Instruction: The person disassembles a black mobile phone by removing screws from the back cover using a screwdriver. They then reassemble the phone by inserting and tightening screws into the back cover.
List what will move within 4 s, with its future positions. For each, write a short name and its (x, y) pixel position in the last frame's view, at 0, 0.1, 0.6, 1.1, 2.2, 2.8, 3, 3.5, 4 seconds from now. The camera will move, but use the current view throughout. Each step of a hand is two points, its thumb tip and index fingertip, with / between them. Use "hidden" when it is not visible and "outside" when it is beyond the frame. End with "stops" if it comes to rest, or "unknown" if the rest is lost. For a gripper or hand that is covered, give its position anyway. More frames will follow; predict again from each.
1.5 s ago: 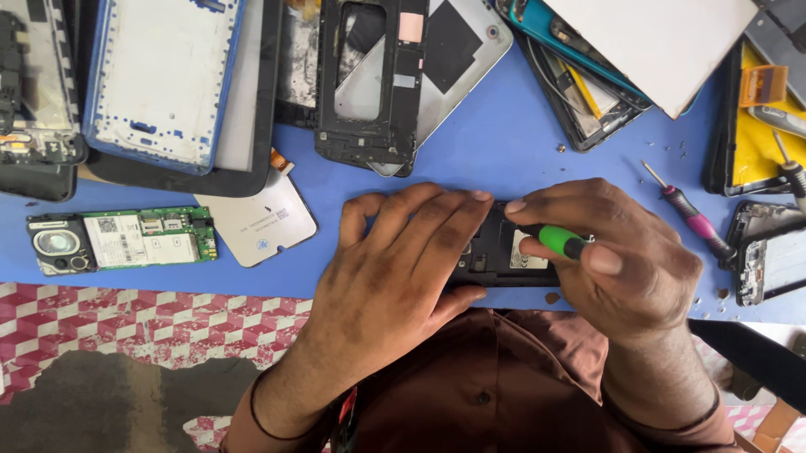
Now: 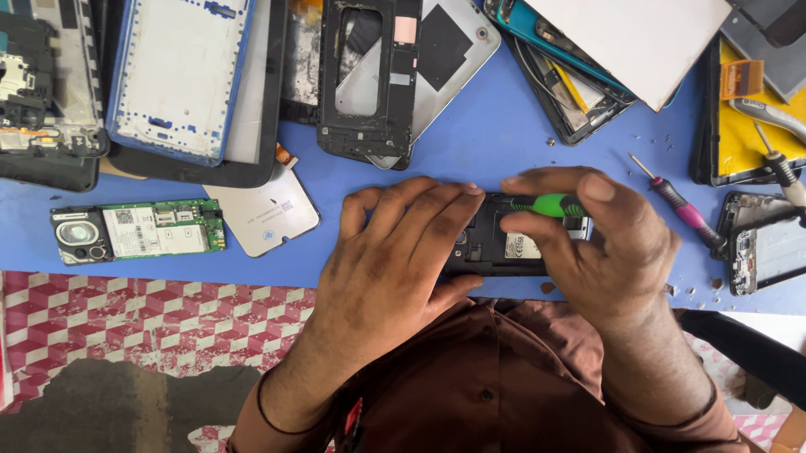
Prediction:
green and black screwdriver: (552, 205) (545, 211) (552, 212) (564, 208) (797, 257) (802, 248) outside (713, 334) (652, 290)
black mobile phone: (504, 237) (503, 236) (503, 236) (504, 237) (535, 237) (537, 236) (535, 236) (530, 228) (533, 221)
left hand: (473, 290)/(470, 193) (475, 292)/(471, 196) (477, 291)/(472, 192) (479, 288)/(473, 191) (492, 284)/(487, 196) (493, 283)/(491, 196) (494, 282)/(489, 197) (494, 285)/(476, 191) (504, 293)/(480, 215)
right hand: (507, 217)/(574, 156) (517, 222)/(555, 180) (496, 222)/(572, 180) (506, 209)/(610, 172) (749, 233)/outside (741, 225)/outside (749, 234)/outside (663, 312)/(654, 286) (605, 288)/(603, 278)

